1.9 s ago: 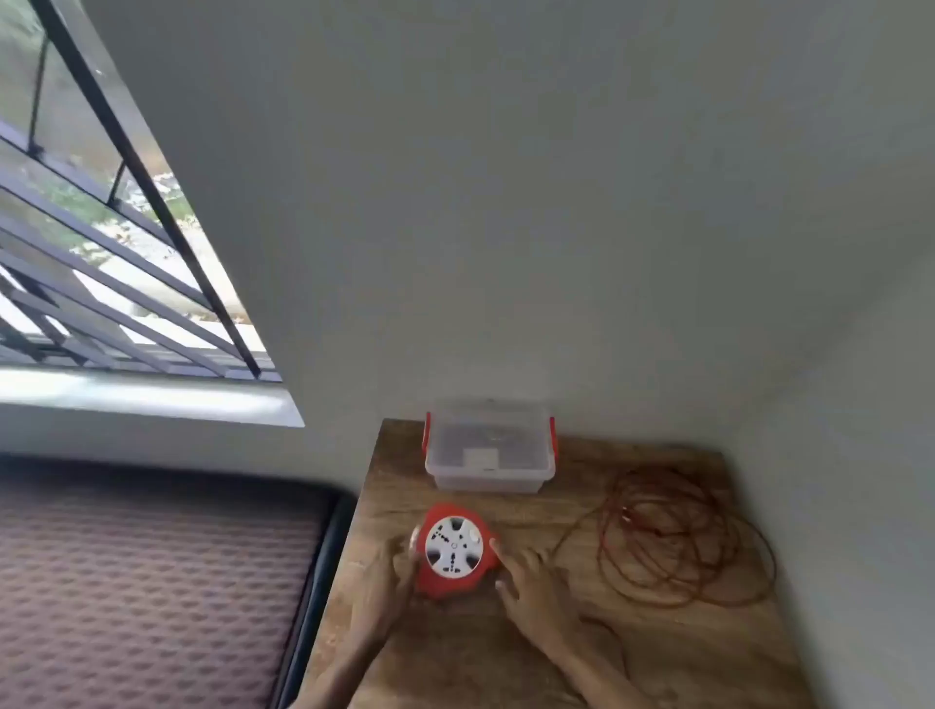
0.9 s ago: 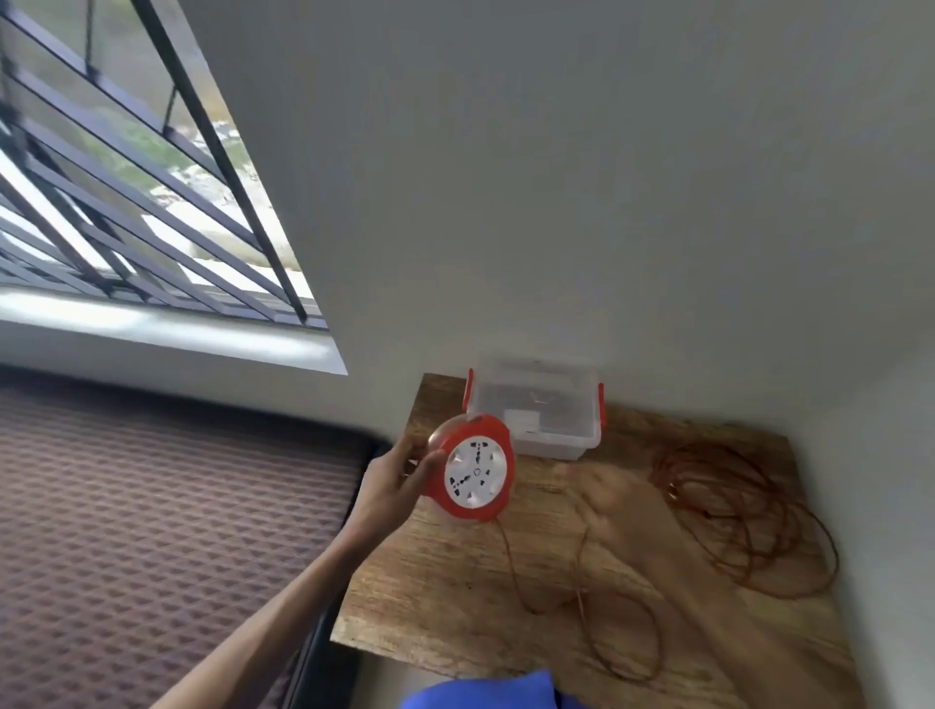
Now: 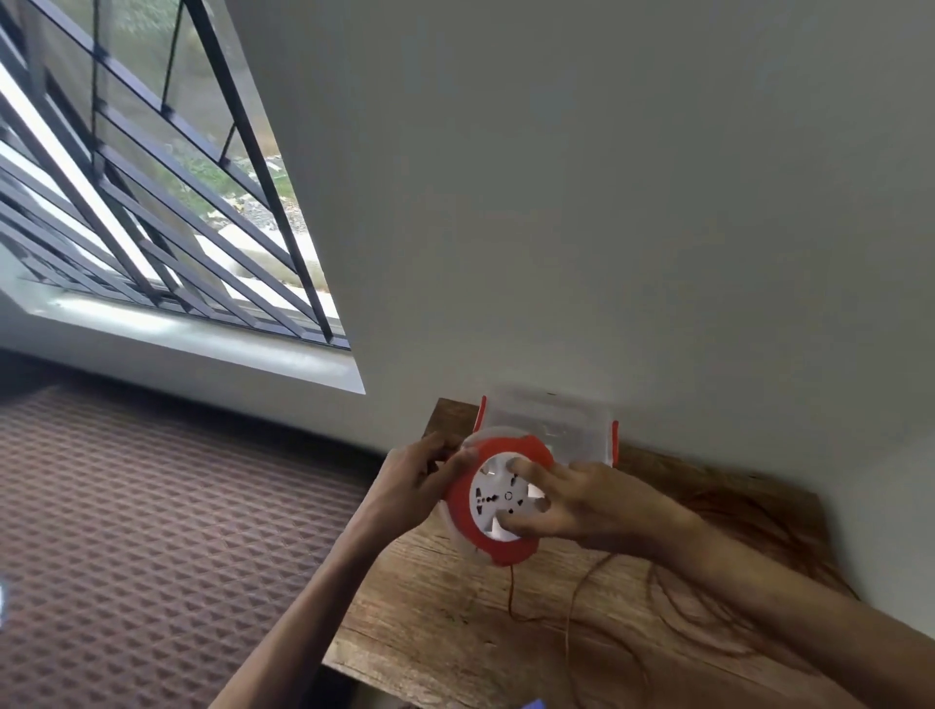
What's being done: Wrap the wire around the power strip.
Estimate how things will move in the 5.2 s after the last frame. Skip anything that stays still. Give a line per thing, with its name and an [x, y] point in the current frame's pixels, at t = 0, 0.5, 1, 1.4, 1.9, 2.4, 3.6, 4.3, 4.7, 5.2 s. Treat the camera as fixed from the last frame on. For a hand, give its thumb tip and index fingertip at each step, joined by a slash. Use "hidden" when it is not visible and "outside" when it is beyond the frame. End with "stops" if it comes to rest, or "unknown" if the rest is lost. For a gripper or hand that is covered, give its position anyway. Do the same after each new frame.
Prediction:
red and white round power strip reel: [500, 496] [513, 483] [535, 461] [549, 471] [521, 487] [515, 474] [538, 462] [514, 458] [525, 471] [528, 468]
red wire with plug: [723, 592] [723, 592] [723, 592] [723, 592] [723, 592] [750, 602] [737, 607] [727, 610] [758, 597] [753, 596]
left hand: [470, 446]/[470, 458] [482, 441]/[482, 439] [507, 446]/[500, 440] [508, 502]/[491, 463] [504, 437]/[527, 430] [483, 406]/[540, 428] [513, 397]/[537, 381] [497, 406]/[527, 392] [513, 416]/[542, 406] [514, 415]/[543, 405]
right hand: [549, 508]/[503, 505] [553, 513]/[505, 493] [518, 464]/[544, 428] [544, 479]/[569, 441] [543, 454]/[537, 479] [559, 496]/[511, 470] [559, 396]/[577, 451] [531, 475]/[516, 446] [565, 478]/[511, 469] [542, 494]/[510, 442]

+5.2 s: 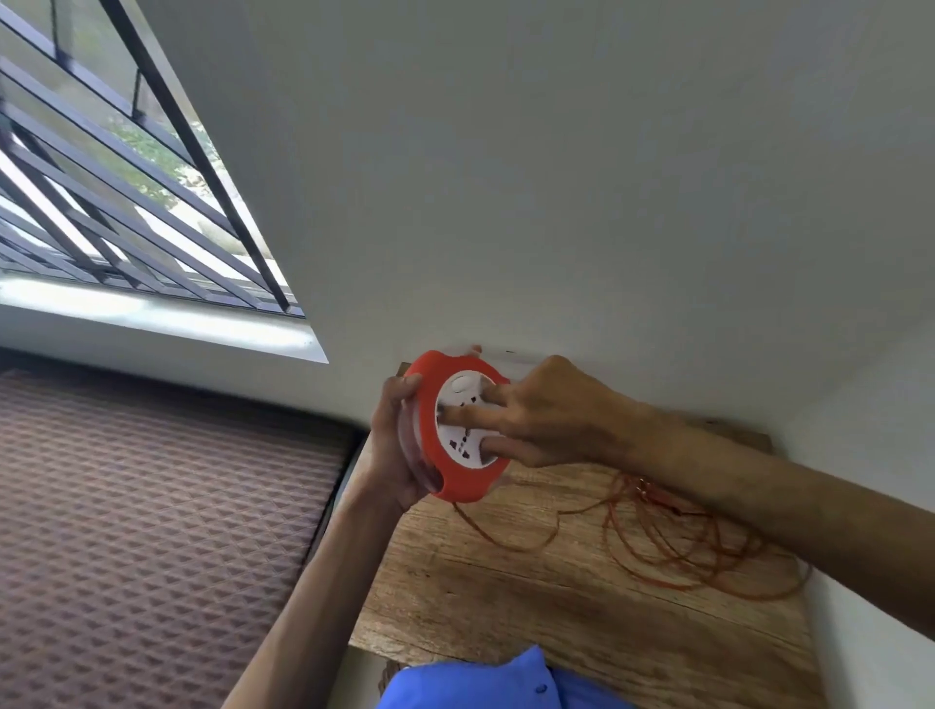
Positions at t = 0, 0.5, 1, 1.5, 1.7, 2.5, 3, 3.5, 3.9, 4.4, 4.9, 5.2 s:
red and white round power strip reel: [459, 424] [445, 403] [462, 409] [465, 418] [460, 407] [466, 424] [460, 425] [454, 416] [468, 419] [456, 411] [478, 427] [475, 412]
red wire with plug: [679, 534] [662, 544] [667, 543] [671, 542] [669, 546] [667, 549] [666, 549] [662, 552] [665, 551] [693, 503] [675, 539] [667, 552]
left hand: [436, 370]/[481, 360] [422, 355]/[457, 334] [441, 362]/[470, 338] [453, 368]/[485, 343] [442, 362]/[477, 341] [455, 381]/[479, 354] [448, 374]/[476, 353] [439, 369]/[467, 355] [455, 370]/[483, 359] [439, 361]/[476, 356] [459, 376]/[504, 364] [462, 366]/[495, 353]
right hand: [473, 448]/[440, 399] [470, 426]/[434, 390] [478, 360]/[514, 393] [473, 442]/[463, 382] [488, 351]/[521, 407] [474, 368]/[512, 416] [470, 448]/[453, 392] [482, 429]/[456, 381] [469, 433]/[484, 370] [464, 431]/[452, 396] [489, 452]/[469, 394] [506, 377]/[516, 411]

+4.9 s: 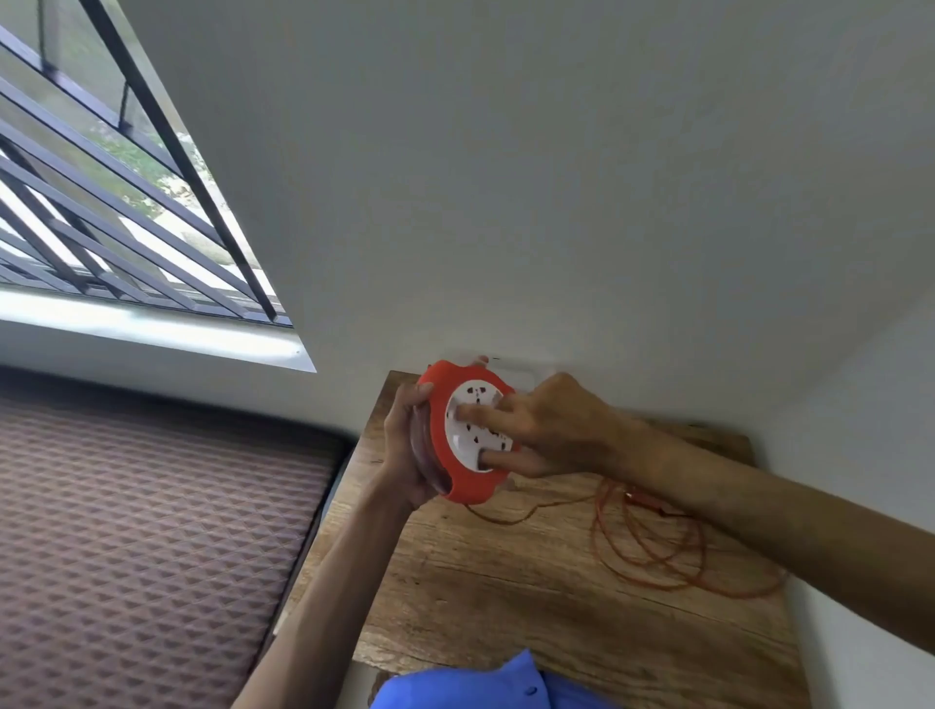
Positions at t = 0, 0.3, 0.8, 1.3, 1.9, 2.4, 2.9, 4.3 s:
red and white round power strip reel: [466, 431] [462, 416] [455, 418] [460, 425] [465, 421] [458, 418] [471, 424] [462, 409]
left hand: [446, 380]/[491, 370] [450, 371]/[481, 359] [433, 370]/[476, 366] [440, 372]/[483, 372] [446, 370]/[489, 364] [435, 365]/[478, 363] [451, 367]/[495, 365] [441, 363]/[476, 357]
right hand: [477, 456]/[457, 399] [492, 382]/[503, 416] [507, 443]/[465, 437] [515, 427]/[465, 443] [455, 389]/[499, 392] [499, 434]/[461, 424] [508, 415]/[462, 438] [489, 353]/[507, 403]

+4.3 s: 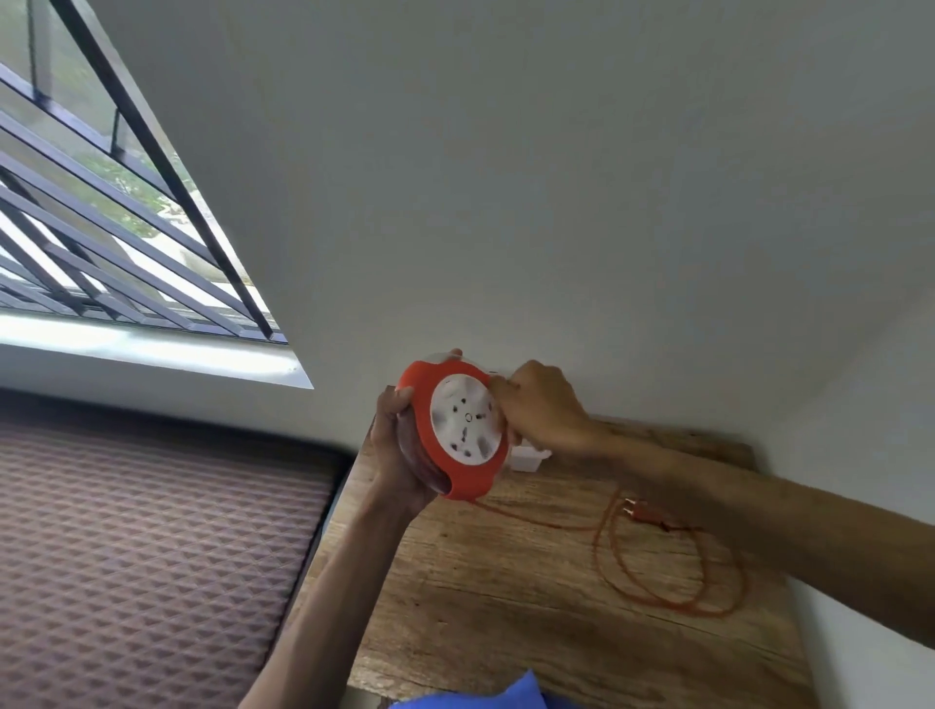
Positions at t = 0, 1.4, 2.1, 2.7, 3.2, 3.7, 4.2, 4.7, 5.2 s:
red and white round power strip reel: [456, 427] [466, 444] [457, 440] [461, 439] [464, 439] [469, 444] [461, 448] [471, 444] [452, 433]
red wire with plug: [660, 558] [651, 553] [636, 549] [640, 544] [643, 540] [635, 550] [577, 551] [603, 516] [634, 530]
left hand: [433, 382]/[470, 373] [451, 388]/[489, 381] [434, 388]/[475, 378] unknown
right hand: [483, 370]/[502, 420] [490, 446]/[451, 442] [507, 462]/[467, 451] unknown

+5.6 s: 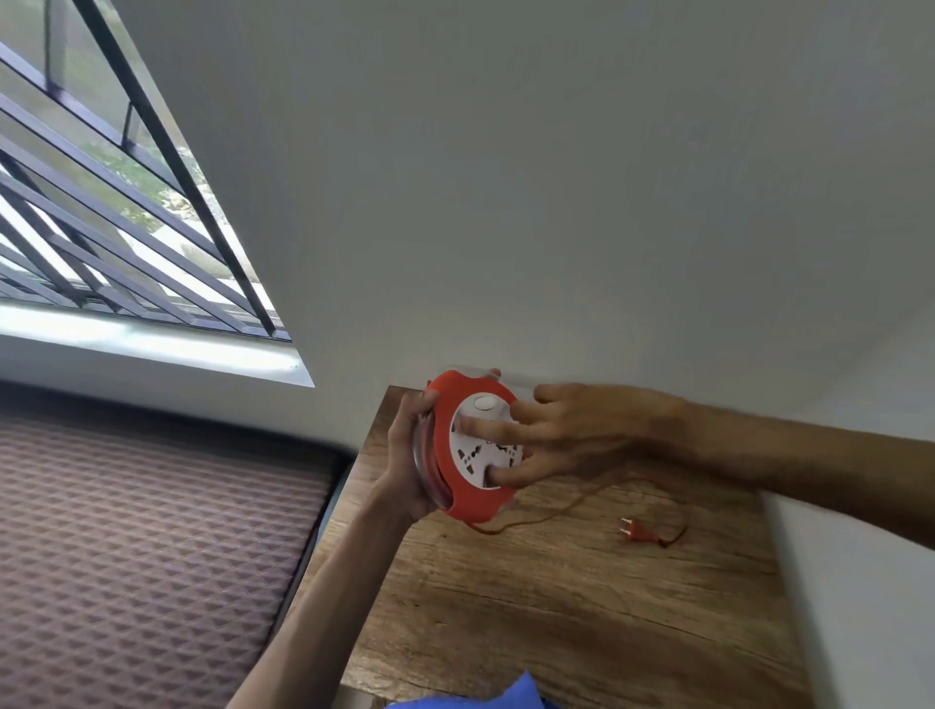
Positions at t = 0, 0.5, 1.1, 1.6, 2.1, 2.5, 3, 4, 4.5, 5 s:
red and white round power strip reel: [470, 444] [465, 434] [472, 424] [469, 432] [471, 434] [476, 427] [462, 427] [470, 443] [497, 453] [612, 471]
red wire with plug: [631, 519] [592, 506] [564, 592] [535, 587] [549, 575] [448, 522] [469, 529] [470, 541] [512, 540] [600, 533]
left hand: [451, 385]/[498, 385] [444, 377]/[490, 375] [466, 376]/[493, 374] [446, 373]/[495, 376] [461, 380]/[494, 373] [463, 381]/[483, 365] [439, 373]/[481, 370] [446, 385]/[501, 391] [469, 408]/[508, 403] [462, 412]/[469, 409]
right hand: [536, 443]/[483, 457] [479, 458]/[454, 434] [537, 391]/[537, 438] [543, 444]/[476, 441] [478, 455]/[460, 403] [475, 378]/[498, 423] [505, 447]/[481, 428] [486, 458]/[444, 427] [520, 454]/[515, 463] [621, 475]/[630, 482]

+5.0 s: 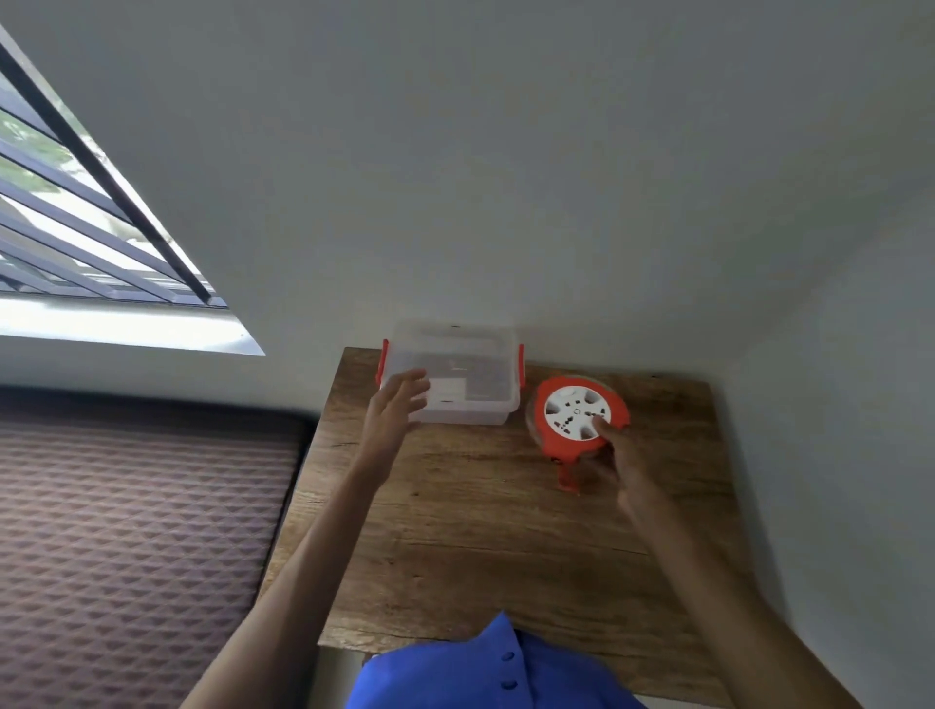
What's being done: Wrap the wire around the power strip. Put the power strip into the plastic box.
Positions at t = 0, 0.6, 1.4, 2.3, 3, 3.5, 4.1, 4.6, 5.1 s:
red and white round power strip reel: [577, 415] [576, 414] [576, 414] [576, 414] [576, 414] [570, 406] [545, 424] [455, 363] [438, 344]
red wire with plug: [567, 477] [559, 476] [559, 476] [559, 476] [559, 476] [555, 466] [595, 496] [513, 416] [490, 329]
clear plastic box lid: [453, 365] [453, 365] [441, 339] [443, 349] [444, 467] stops
left hand: [419, 371]/[427, 367] [378, 392]/[373, 395] [368, 351]/[377, 347] [374, 337]/[385, 350] [340, 446]/[368, 451] [341, 448]/[367, 456] [505, 408]/[510, 426] [430, 361]/[429, 364] [427, 352]/[400, 338]
right hand: [585, 419]/[595, 424] [583, 389]/[595, 383] [520, 361]/[514, 365] [503, 354]/[513, 347] [515, 470]/[513, 470] [552, 415]/[571, 421] [566, 434]/[571, 429] [544, 396]/[486, 429] [462, 337]/[478, 317]

